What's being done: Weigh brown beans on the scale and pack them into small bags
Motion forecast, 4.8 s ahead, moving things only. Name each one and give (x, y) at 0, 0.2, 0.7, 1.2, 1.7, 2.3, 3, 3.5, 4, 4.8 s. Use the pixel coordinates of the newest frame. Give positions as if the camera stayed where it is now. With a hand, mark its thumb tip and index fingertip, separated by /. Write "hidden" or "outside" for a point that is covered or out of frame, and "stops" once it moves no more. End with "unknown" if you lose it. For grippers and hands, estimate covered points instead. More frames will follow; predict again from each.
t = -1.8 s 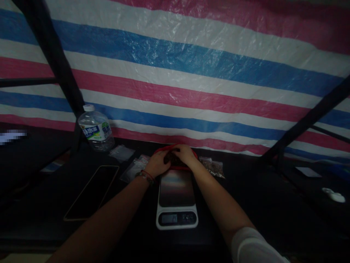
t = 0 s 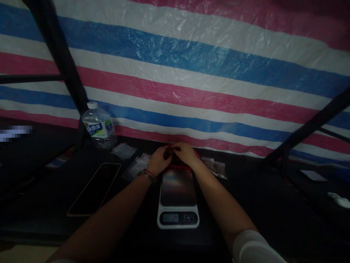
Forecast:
right hand: (174, 150)/(169, 149) (175, 149)/(169, 148) (174, 151)/(168, 146) (175, 148)/(170, 145) (171, 152)/(168, 145) (173, 157)/(167, 151) (173, 152)/(172, 152) (174, 149)/(171, 150) (173, 163)/(168, 156) (173, 153)/(168, 150)

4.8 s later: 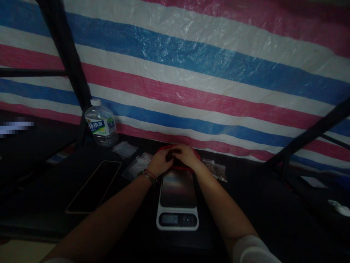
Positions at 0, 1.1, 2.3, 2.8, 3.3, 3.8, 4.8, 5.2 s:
small clear measuring cup: (170, 156) (169, 155) (172, 159) (185, 177) (181, 186) stops
left hand: (172, 158)/(175, 151) (172, 158)/(172, 149) (175, 163)/(177, 150) (184, 184)/(190, 161) (155, 183)/(161, 164) (155, 179)/(159, 166) (169, 155)/(172, 147) (161, 148)/(159, 142)
right hand: (174, 153)/(169, 151) (174, 152)/(170, 150) (182, 142)/(179, 145) (192, 139)/(186, 139) (191, 141)/(188, 142) (183, 149)/(181, 151) (177, 158)/(171, 159) (178, 154)/(176, 155)

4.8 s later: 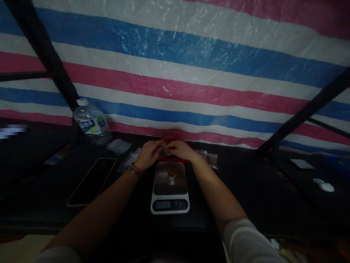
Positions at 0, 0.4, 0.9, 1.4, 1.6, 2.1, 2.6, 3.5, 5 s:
small clear measuring cup: (172, 176) (172, 176) (172, 176) (172, 174) (173, 171) (174, 150) (166, 148) (168, 171) (164, 159)
small clear zip bag: (164, 148) (162, 145) (160, 151) (158, 149) (158, 150) (161, 153) (159, 151) (145, 144) (136, 154)
left hand: (160, 148)/(163, 141) (152, 143)/(151, 137) (166, 160)/(164, 142) (165, 155)/(161, 142) (164, 154)/(161, 143) (167, 160)/(165, 148) (167, 158)/(165, 147) (150, 143)/(148, 138) (167, 164)/(168, 158)
right hand: (168, 151)/(163, 152) (169, 147)/(167, 148) (164, 153)/(161, 154) (176, 181)/(169, 165) (173, 179)/(170, 169) (172, 155)/(169, 146) (164, 153)/(159, 142) (168, 166)/(164, 155) (172, 154)/(169, 153)

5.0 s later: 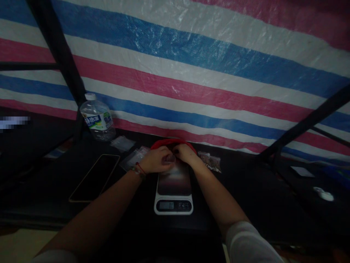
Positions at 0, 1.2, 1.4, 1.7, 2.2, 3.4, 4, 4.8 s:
small clear measuring cup: (169, 159) (167, 151) (167, 149) (164, 146) (165, 148) (164, 148) (165, 151) (165, 149)
left hand: (171, 164)/(172, 158) (171, 152)/(169, 148) (170, 151)/(168, 147) (167, 147)/(165, 141) (169, 151)/(168, 144) (168, 149)/(166, 142) (169, 152)/(168, 148) (168, 151)/(166, 143)
right hand: (175, 154)/(172, 154) (169, 148)/(167, 148) (175, 144)/(168, 144) (174, 152)/(170, 149) (176, 151)/(172, 151) (174, 153)/(170, 153) (168, 148)/(164, 147) (179, 153)/(176, 153)

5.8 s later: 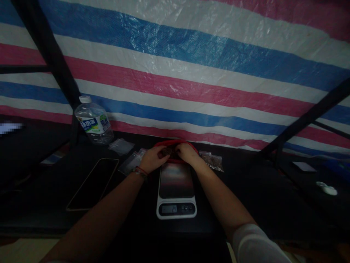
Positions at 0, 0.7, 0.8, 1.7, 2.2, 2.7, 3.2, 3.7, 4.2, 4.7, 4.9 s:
small clear measuring cup: (166, 152) (173, 174) stops
small clear zip bag: (139, 154) (139, 154) (139, 154) (165, 153) (165, 152) (158, 149) (158, 150) (158, 150) (158, 149) (158, 149) (160, 151)
left hand: (169, 156)/(169, 149) (172, 166)/(175, 154) (165, 153)/(167, 144) (165, 151)/(166, 144) (170, 157)/(168, 144) (165, 153)/(162, 145) (164, 152)/(162, 145) (164, 151)/(162, 145) (165, 151)/(162, 145) (165, 152)/(162, 145) (167, 154)/(164, 145)
right hand: (178, 152)/(175, 152) (177, 152)/(174, 154) (176, 149)/(173, 151) (172, 156)/(167, 158) (174, 147)/(169, 148) (176, 155)/(173, 155) (178, 153)/(175, 153) (178, 154)/(176, 153) (176, 166)/(173, 166) (180, 161)/(174, 161) (177, 151)/(170, 150)

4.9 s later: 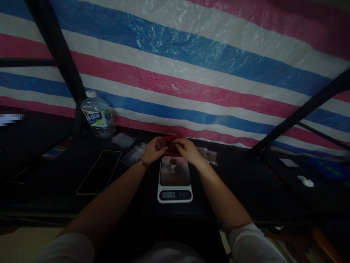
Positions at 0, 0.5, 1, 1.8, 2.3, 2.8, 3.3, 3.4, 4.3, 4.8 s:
small clear measuring cup: (173, 164) (173, 164) (173, 164) (174, 165) (173, 166) (173, 166) (174, 165) (174, 164) (175, 145) (173, 156)
small clear zip bag: (160, 145) (165, 148) (162, 145) (161, 145) (160, 144) (161, 144) (161, 144) (161, 144) (167, 148) (155, 142)
left hand: (167, 147)/(164, 140) (168, 154)/(169, 142) (168, 149)/(165, 140) (167, 148)/(165, 140) (166, 148)/(164, 140) (166, 147)/(164, 140) (166, 147)/(164, 140) (166, 147)/(164, 140) (172, 153)/(170, 144) (162, 143)/(157, 136)
right hand: (176, 145)/(170, 144) (166, 150)/(164, 151) (174, 159)/(169, 151) (174, 168)/(170, 151) (176, 149)/(173, 150) (178, 148)/(175, 148) (180, 167)/(170, 157) (179, 171)/(170, 160) (173, 150)/(171, 142) (176, 162)/(168, 153)

